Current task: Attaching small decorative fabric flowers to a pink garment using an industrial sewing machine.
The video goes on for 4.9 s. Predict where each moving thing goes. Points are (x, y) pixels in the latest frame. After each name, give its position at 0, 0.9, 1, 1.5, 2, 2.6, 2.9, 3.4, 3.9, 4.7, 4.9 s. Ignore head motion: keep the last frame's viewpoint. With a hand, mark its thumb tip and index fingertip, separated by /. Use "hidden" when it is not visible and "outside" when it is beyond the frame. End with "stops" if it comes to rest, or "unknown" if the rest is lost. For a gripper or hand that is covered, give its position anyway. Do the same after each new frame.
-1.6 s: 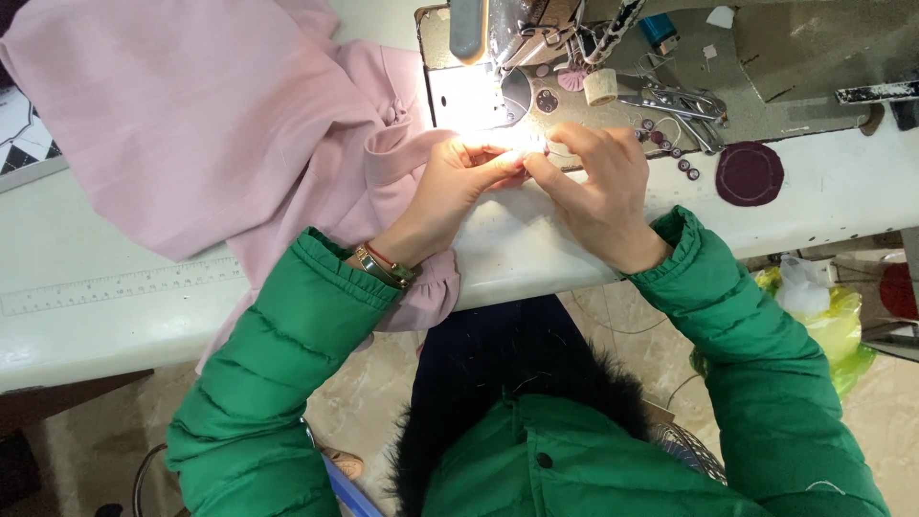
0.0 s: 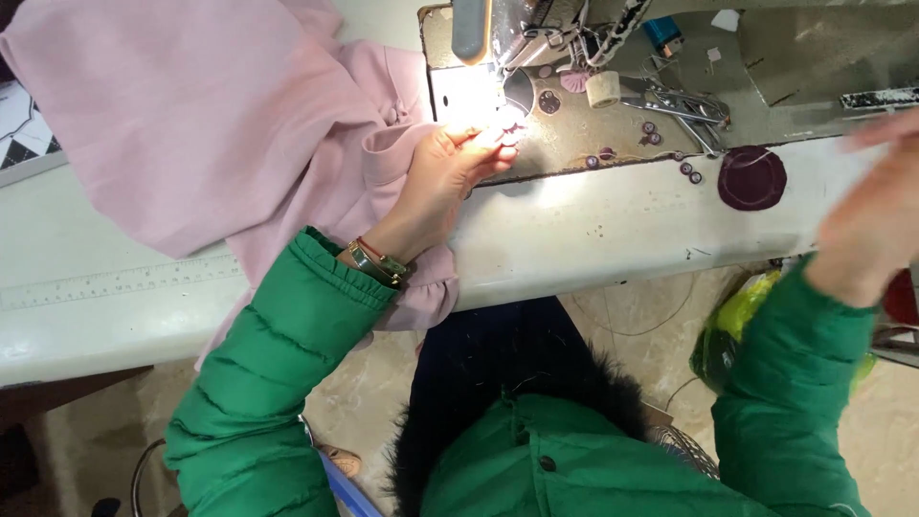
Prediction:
small pink fabric flower: (508, 134) (537, 155) (538, 154) (551, 171) (547, 162) (533, 150) (535, 156) (533, 158) (533, 162) (526, 153) (528, 153)
needle with white thread: (840, 142) (553, 146) (557, 157) (578, 212) (568, 182) (556, 143) (544, 142) stops
left hand: (500, 136)/(503, 132) (527, 153)/(534, 148) (531, 153)/(539, 144) (526, 163)/(536, 175) (537, 174)/(542, 161) (529, 146)/(533, 153) (535, 150)/(538, 158) (531, 150)/(536, 162) (525, 155)/(534, 163) (523, 146)/(533, 156) (530, 144)/(535, 155)
right hand: outside/(864, 156) (555, 151)/(549, 162) (547, 161)/(550, 163) (577, 173)/(567, 179) (546, 170)/(550, 164) (564, 144)/(562, 138) (551, 142)/(551, 137) (543, 146)/(545, 143) (540, 154)/(545, 152) (559, 151)/(558, 147) (557, 153)/(558, 148)

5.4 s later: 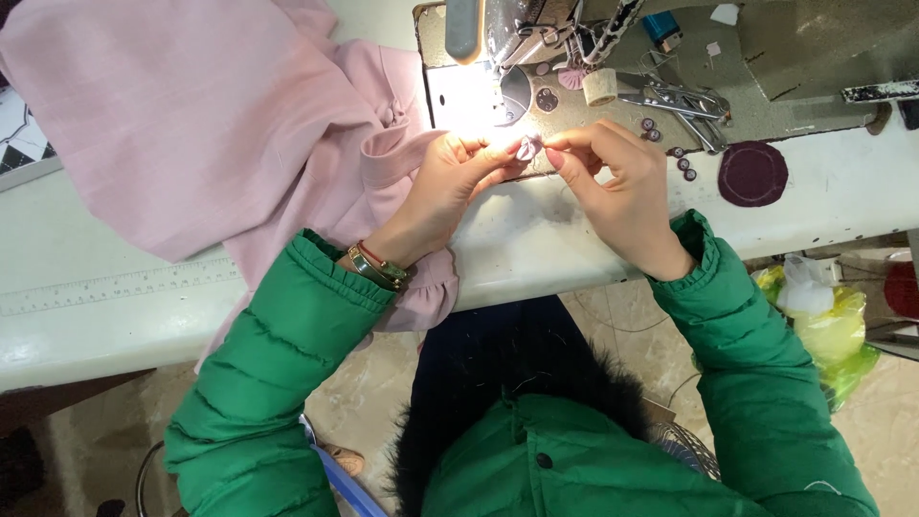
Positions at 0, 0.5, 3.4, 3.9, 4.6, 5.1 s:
small pink fabric flower: (527, 148) (531, 154) (496, 133) (507, 127) (518, 140) (518, 141)
needle with white thread: (541, 145) (545, 142) hidden (563, 257) (520, 168) (518, 168)
left hand: (526, 139)/(525, 152) (533, 149)/(532, 154) (484, 142)/(482, 147) (498, 145)/(499, 144) (503, 154)/(503, 151) (506, 155)/(505, 156)
right hand: (548, 150)/(551, 147) (551, 144)/(554, 128) unknown

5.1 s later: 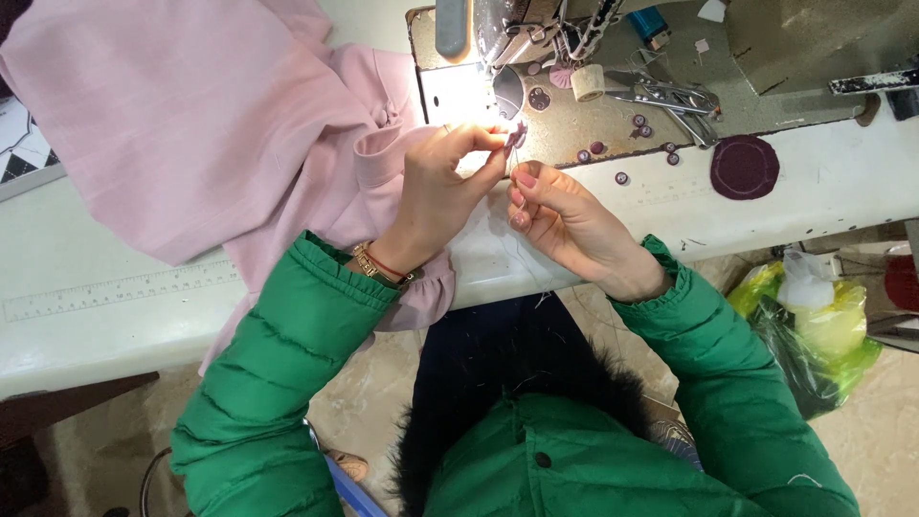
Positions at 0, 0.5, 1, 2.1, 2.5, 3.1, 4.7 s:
small pink fabric flower: (515, 135) (518, 139) (527, 156) (540, 162) (533, 152) stops
needle with white thread: (515, 162) (515, 167) (521, 176) (562, 144) (685, 98) (750, 101) (825, 93)
left hand: (504, 150)/(502, 150) (511, 153)/(511, 162) (516, 161)/(511, 175) (535, 166)/(532, 161) (520, 157)/(529, 159) (516, 152)/(526, 157) (516, 154)/(521, 154)
right hand: (518, 174)/(514, 177) (520, 177)/(514, 181) (524, 169)/(524, 171) (574, 130)/(570, 131) (725, 83)/(723, 82) (754, 103)/(785, 138) (809, 95)/(793, 97)

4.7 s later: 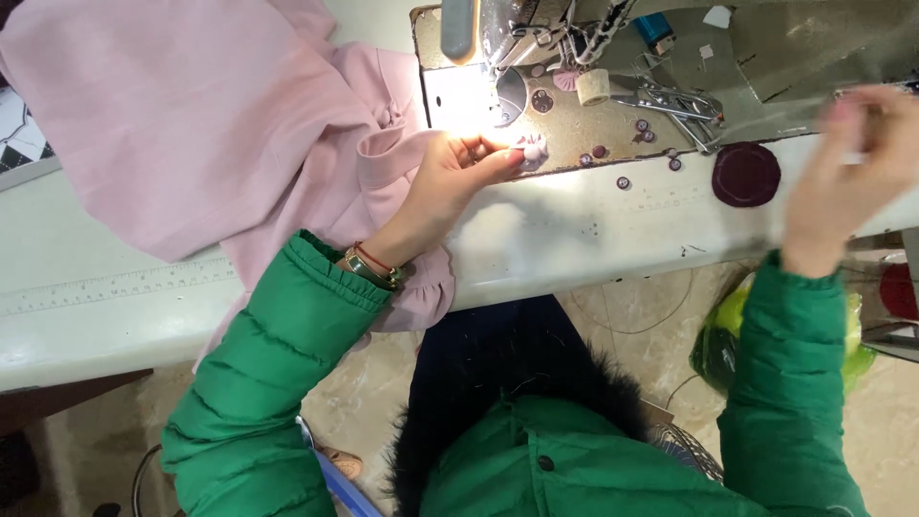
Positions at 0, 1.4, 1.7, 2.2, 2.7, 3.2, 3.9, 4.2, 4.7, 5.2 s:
small pink fabric flower: (531, 149) (515, 156) (516, 157) (530, 156) (529, 147) (519, 152) (518, 160) (523, 156) (520, 164) (526, 156)
needle with white thread: (830, 103) (545, 127) (535, 148) (537, 143) (543, 137) (533, 142) stops
left hand: (519, 156)/(523, 156) (530, 169)/(523, 148) (532, 175)/(519, 143) (527, 158)/(526, 143) (521, 152)/(528, 152) (531, 161)/(533, 153) (523, 171)/(527, 164) (531, 165)/(538, 163) (526, 177)/(529, 175) (530, 168)/(531, 174)
right hand: (814, 105)/(798, 106) (554, 144)/(547, 119) (530, 163)/(533, 156) (537, 157)/(539, 150) (541, 141)/(536, 127) (522, 157)/(528, 138) (519, 152)/(523, 144) (521, 146)/(526, 144) (518, 156)/(527, 154) (532, 155)/(528, 152)

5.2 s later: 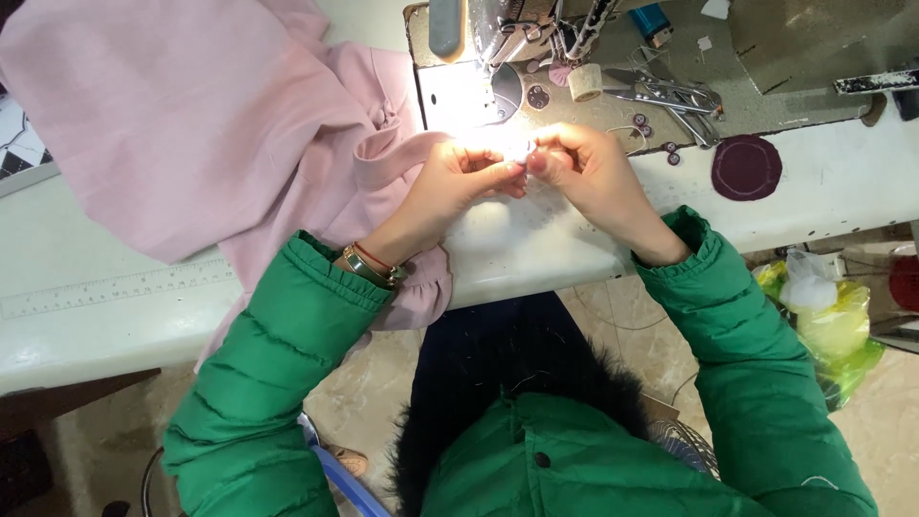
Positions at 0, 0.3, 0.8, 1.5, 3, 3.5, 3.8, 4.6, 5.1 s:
small pink fabric flower: (523, 154) (517, 162) (522, 159) (507, 141) (517, 146) (516, 148) (522, 148) stops
needle with white thread: (531, 145) (529, 145) (534, 148) (517, 160) (525, 143) (527, 144) (532, 141) stops
left hand: (527, 166)/(528, 172) (525, 176)/(522, 180) (531, 168)/(533, 172) (503, 137)/(508, 140) (508, 147)/(507, 145) (524, 152)/(525, 143) (529, 149)/(532, 141) stops

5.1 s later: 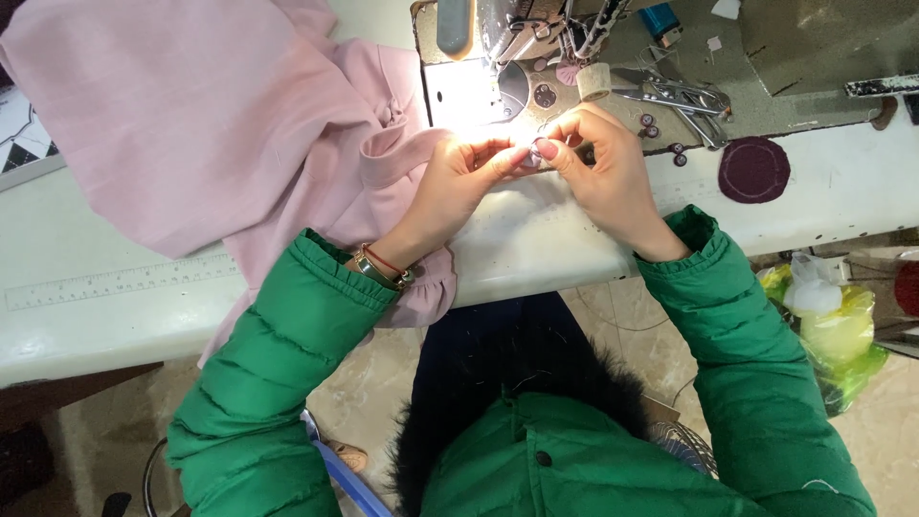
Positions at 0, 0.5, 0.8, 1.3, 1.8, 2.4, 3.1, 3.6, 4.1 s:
small pink fabric flower: (531, 154) (529, 143) (523, 139) (525, 141) (526, 145) (524, 139) (524, 137) (518, 137) (514, 134)
needle with white thread: (540, 138) (546, 133) (537, 148) (532, 145) (535, 140) (603, 99) (593, 101) (584, 106) (622, 88)
left hand: (537, 150)/(543, 145) (520, 147)/(520, 141) (522, 143)/(519, 133) (520, 147)/(523, 127) (518, 145)/(526, 128) (519, 143)/(525, 134) (514, 142)/(522, 120) (510, 137)/(521, 121) (507, 132)/(514, 127)
right hand: (537, 142)/(547, 149) (560, 129)/(555, 126) (547, 149)/(550, 148) (534, 143)/(536, 146) (533, 142)/(540, 147) (605, 108)/(609, 104) (609, 101)/(608, 111) (608, 101)/(621, 114) (630, 90)/(630, 95)

